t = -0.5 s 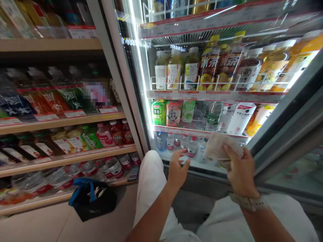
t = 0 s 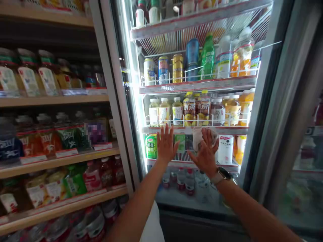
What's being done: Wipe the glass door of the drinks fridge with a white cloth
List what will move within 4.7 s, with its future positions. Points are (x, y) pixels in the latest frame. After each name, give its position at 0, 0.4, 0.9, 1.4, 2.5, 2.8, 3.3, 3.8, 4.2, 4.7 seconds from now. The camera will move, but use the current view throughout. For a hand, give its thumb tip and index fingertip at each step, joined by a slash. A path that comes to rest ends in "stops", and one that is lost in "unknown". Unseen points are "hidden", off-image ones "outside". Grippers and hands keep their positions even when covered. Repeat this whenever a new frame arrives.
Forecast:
white cloth: (203, 139) (194, 118) (188, 148) (189, 134) (194, 156) (202, 134) (192, 156) (185, 123) (182, 141) (174, 118)
left hand: (179, 141)/(173, 127) (178, 140)/(172, 128) (176, 140)/(172, 128) (176, 141)/(172, 129) (177, 142)/(173, 129) (177, 141)/(173, 129) (177, 141)/(173, 128) (178, 141)/(173, 129) (167, 140)/(164, 127) (165, 139)/(162, 127)
right hand: (190, 149)/(196, 140) (183, 127)/(182, 114) (186, 154)/(178, 147) (183, 143)/(177, 133) (187, 163)/(182, 155) (193, 142)/(190, 130) (187, 164)/(181, 156) (180, 133)/(175, 123) (178, 151)/(172, 143) (170, 129)/(164, 117)

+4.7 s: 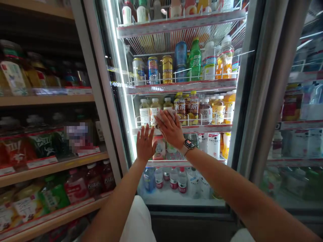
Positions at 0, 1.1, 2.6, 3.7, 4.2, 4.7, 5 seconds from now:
white cloth: (166, 118) (166, 137) (199, 110) (206, 122) (205, 142) (218, 129) (217, 152)
right hand: (161, 130)/(155, 118) (164, 145)/(156, 137) (189, 121)/(190, 107) (196, 130)/(195, 118) (199, 148)/(196, 138) (208, 136)/(209, 124) (210, 157)/(208, 147)

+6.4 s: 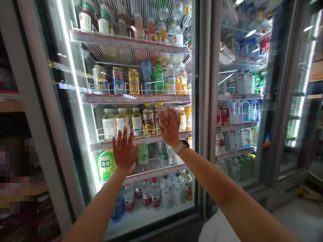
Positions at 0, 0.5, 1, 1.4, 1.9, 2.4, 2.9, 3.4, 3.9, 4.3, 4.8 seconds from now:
white cloth: (166, 118) (156, 152) (143, 143) (138, 143) (135, 159) (131, 123) (134, 149) (128, 135) (146, 154) (150, 125) (153, 166)
left hand: (139, 143)/(133, 131) (138, 144)/(132, 132) (119, 140)/(111, 126) (119, 142)/(111, 127) (117, 142)/(111, 128) (118, 142)/(112, 128) stops
right hand: (160, 125)/(159, 113) (151, 157)/(146, 149) (138, 154)/(132, 144) (138, 150)/(126, 143) (131, 171)/(122, 161) (126, 135)/(118, 122) (132, 162)/(124, 151) (120, 144)/(111, 132) (147, 156)/(133, 153) (148, 132)/(140, 120) (157, 168)/(144, 166)

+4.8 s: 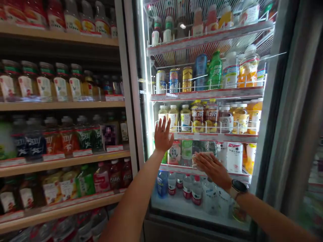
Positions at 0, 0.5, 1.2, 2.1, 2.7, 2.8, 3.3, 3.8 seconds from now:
white cloth: (202, 160) (205, 122) (199, 121) (199, 135) (209, 147) (209, 155) (217, 113) (212, 147)
left hand: (172, 133)/(170, 120) (173, 133)/(170, 119) (174, 132)/(170, 118) (173, 132)/(170, 118) (174, 132)/(171, 118) (174, 132)/(171, 118) (177, 132)/(171, 117) (199, 133)/(200, 119)
right hand: (206, 163)/(194, 157) (201, 128)/(198, 114) (196, 128)/(189, 117) (199, 140)/(188, 133) (207, 155)/(199, 145) (207, 162)/(199, 153) (215, 118)/(209, 105) (207, 153)/(201, 143)

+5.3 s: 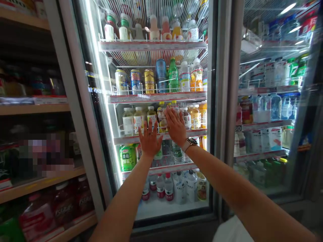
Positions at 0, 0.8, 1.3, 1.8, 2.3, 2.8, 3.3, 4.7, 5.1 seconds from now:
white cloth: (172, 117) (171, 134) (171, 137) (171, 140) (169, 132) (161, 144) (155, 133) (160, 150) (160, 113)
right hand: (168, 123)/(164, 110) (167, 137)/(162, 127) (164, 142)/(161, 132) (167, 143)/(163, 134) (164, 137)/(158, 128) (160, 147)/(152, 139) (154, 138)/(145, 129) (161, 155)/(150, 148) (159, 118)/(153, 106)

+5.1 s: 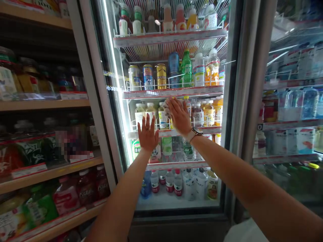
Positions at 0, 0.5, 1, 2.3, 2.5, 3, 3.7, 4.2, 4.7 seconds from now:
white cloth: (173, 108) (175, 150) (173, 108) (170, 123) (173, 122) (171, 121) (169, 129) (171, 139) (166, 111)
right hand: (171, 113)/(166, 100) (175, 156)/(166, 149) (170, 114)/(164, 101) (182, 124)/(185, 107) (185, 122)/(188, 107) (186, 126)/(190, 112) unknown

